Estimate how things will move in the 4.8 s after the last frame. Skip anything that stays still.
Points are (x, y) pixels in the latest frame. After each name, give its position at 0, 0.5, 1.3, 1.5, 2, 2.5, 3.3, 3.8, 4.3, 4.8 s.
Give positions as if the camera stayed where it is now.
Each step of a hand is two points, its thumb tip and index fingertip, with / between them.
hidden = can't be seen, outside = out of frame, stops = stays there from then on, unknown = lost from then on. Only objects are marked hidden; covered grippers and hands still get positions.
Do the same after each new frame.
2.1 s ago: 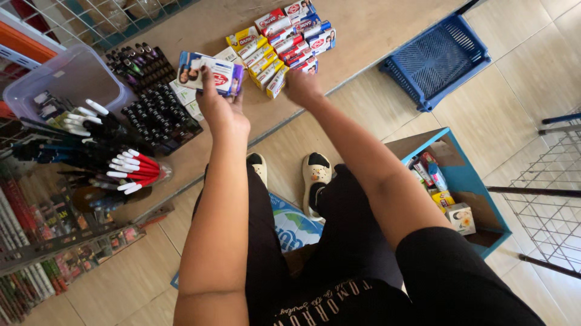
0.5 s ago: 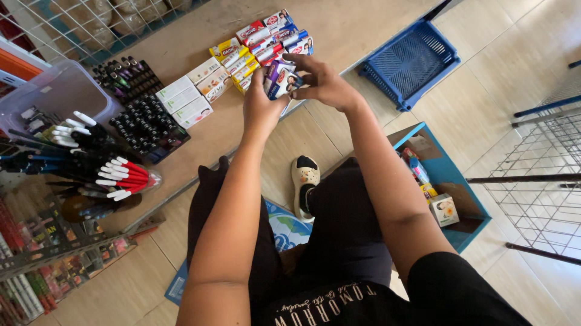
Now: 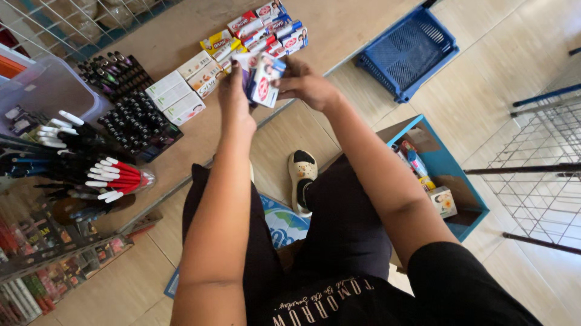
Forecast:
blue and white Lifebuoy soap box: (267, 81) (316, 47) (293, 48) (293, 52) (290, 67) stops
purple and white Nuvo soap box: (247, 74) (234, 66) (240, 66) (232, 64) (282, 76) (291, 82) (320, 99) (317, 101) (319, 97) (345, 151)
left hand: (238, 65)/(245, 62) (218, 61)/(224, 64) (238, 68)/(232, 63) (233, 68)/(228, 62) (266, 67)/(255, 61) (213, 257)/(247, 240) outside outside outside (346, 150)/(344, 137)
right hand: (276, 84)/(270, 62) (323, 52)/(329, 42) (300, 35)/(306, 25) (276, 32)/(270, 33) (287, 80)/(289, 71) (296, 86)/(299, 76) (325, 102)/(330, 95) (321, 104)/(325, 95) (323, 104)/(329, 91) (350, 165)/(358, 146)

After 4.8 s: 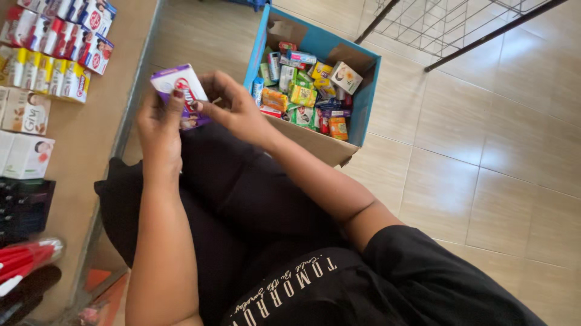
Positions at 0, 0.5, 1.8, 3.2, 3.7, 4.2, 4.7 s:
purple and white Nuvo soap box: (182, 95) (124, 102) (151, 82) hidden hidden hidden hidden
blue Lux and orange soap packets: hidden hidden (280, 98) (263, 94) (240, 96) (241, 94) (253, 89)
left hand: (178, 94)/(174, 81) (107, 107)/(109, 92) (135, 89)/(139, 76) (265, 88)/(264, 84) (233, 82)/(237, 78) (232, 78)/(239, 73) (240, 74)/(258, 66)
right hand: (196, 107)/(192, 82) (286, 90)/(287, 80) (284, 96)/(290, 90) (268, 102)/(273, 74) (293, 96)/(295, 74) (296, 109)/(301, 94) (304, 85)/(295, 76)

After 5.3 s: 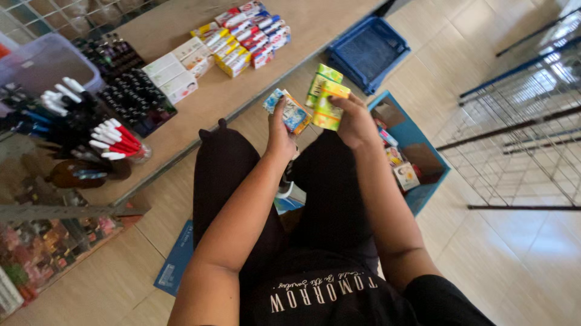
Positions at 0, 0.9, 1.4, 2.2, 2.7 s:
blue Lux and orange soap packets: (288, 111) (278, 114) (271, 116) (160, 79) (152, 85)
yellow and green soap packets: (328, 98) (304, 111) (297, 111) (238, 83) (234, 86)
left hand: (281, 99)/(288, 96) (285, 109)/(277, 104) (270, 109)/(273, 107) (135, 76)/(153, 70) (125, 79)/(144, 75)
right hand: (335, 100)/(330, 91) (309, 106)/(300, 104) (302, 103)/(294, 104) (253, 87)/(237, 81) (245, 84)/(234, 74)

